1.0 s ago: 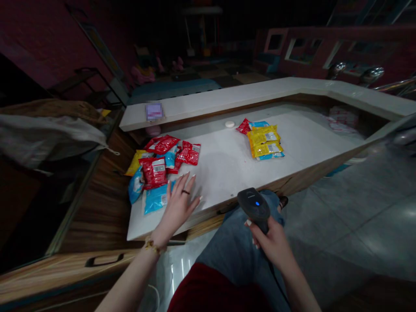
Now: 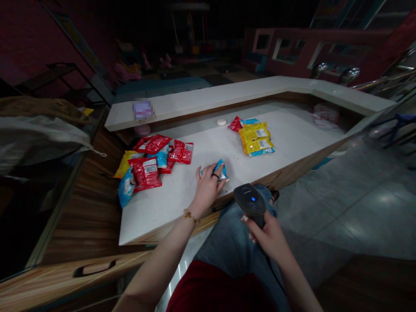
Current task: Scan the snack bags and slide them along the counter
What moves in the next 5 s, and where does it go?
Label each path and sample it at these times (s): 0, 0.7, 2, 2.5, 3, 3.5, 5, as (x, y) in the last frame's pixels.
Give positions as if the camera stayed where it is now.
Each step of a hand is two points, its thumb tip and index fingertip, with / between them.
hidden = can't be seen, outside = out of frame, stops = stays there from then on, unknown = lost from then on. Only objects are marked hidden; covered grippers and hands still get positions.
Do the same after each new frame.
black handheld barcode scanner: (251, 204) (247, 199) (250, 200) (255, 198) (256, 197) (248, 201) (241, 199)
blue snack bag: (218, 171) (224, 172) (227, 173) (252, 150) (254, 147) (251, 147) (251, 147)
red snack bag: (182, 152) (182, 152) (182, 152) (182, 152) (182, 152) (182, 150) (219, 171)
left hand: (224, 180)/(223, 165) (221, 182)/(222, 167) (222, 179)/(225, 168) (251, 156)/(254, 144) (253, 154)/(256, 141) (198, 162)/(191, 147) (217, 180)/(215, 164)
right hand: (244, 217)/(245, 217) (241, 212)/(243, 213) (245, 214)/(246, 214) (249, 210)/(250, 210) (249, 208)/(251, 210) (242, 214)/(244, 215) (238, 212)/(238, 212)

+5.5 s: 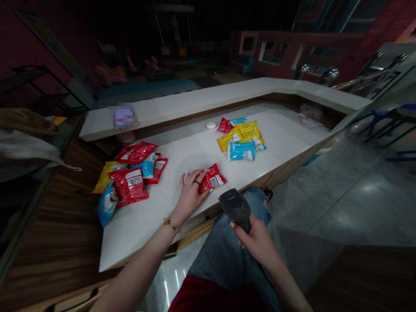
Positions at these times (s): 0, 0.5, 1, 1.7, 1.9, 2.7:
black handheld barcode scanner: (236, 208) (249, 207) (247, 210) (243, 208) (243, 207) (234, 207)
red snack bag: (211, 179) (228, 130) (220, 130) stops
red snack bag: (140, 153) (140, 153) (142, 153) (211, 171) (218, 181) (218, 181)
left hand: (209, 188)/(208, 171) (229, 140)/(223, 124) (160, 158)/(145, 144) (206, 180)/(203, 170) (217, 191)/(211, 174) (212, 191)/(209, 174)
right hand: (232, 224)/(233, 223) (242, 221)/(244, 221) (241, 224)/(243, 224) (239, 224)/(240, 223) (238, 223)/(239, 222) (231, 222)/(230, 219)

